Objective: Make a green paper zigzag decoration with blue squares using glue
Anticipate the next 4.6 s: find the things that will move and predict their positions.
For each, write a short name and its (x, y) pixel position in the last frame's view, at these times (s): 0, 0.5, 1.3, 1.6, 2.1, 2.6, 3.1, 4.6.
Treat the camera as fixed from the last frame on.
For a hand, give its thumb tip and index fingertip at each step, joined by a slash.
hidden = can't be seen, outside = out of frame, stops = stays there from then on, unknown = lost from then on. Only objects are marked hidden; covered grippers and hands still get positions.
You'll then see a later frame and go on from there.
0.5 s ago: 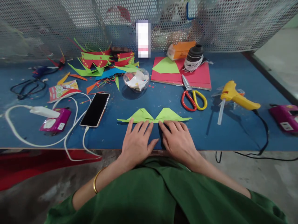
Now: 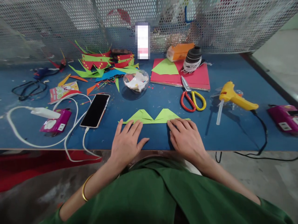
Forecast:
green folded paper zigzag strip: (154, 121) (154, 121) (143, 114) (154, 85) (143, 85) (143, 83) (141, 85) (132, 100)
yellow hot glue gun: (233, 96) (233, 96) (233, 96) (233, 96) (233, 96) (233, 96) (229, 94) (177, 112)
left hand: (149, 137)/(144, 123) (137, 125)/(137, 120) (173, 118)/(172, 118) (178, 96)/(173, 101) (165, 95)/(164, 97) (162, 98)/(163, 97) (159, 96)/(160, 96) (158, 94)/(160, 95)
right hand: (170, 131)/(166, 122) (184, 120)/(183, 120) (180, 119)/(179, 115) (184, 105)/(184, 98) (173, 103)/(168, 98) (172, 105)/(167, 106) (232, 105)/(230, 98) (170, 115)/(176, 117)

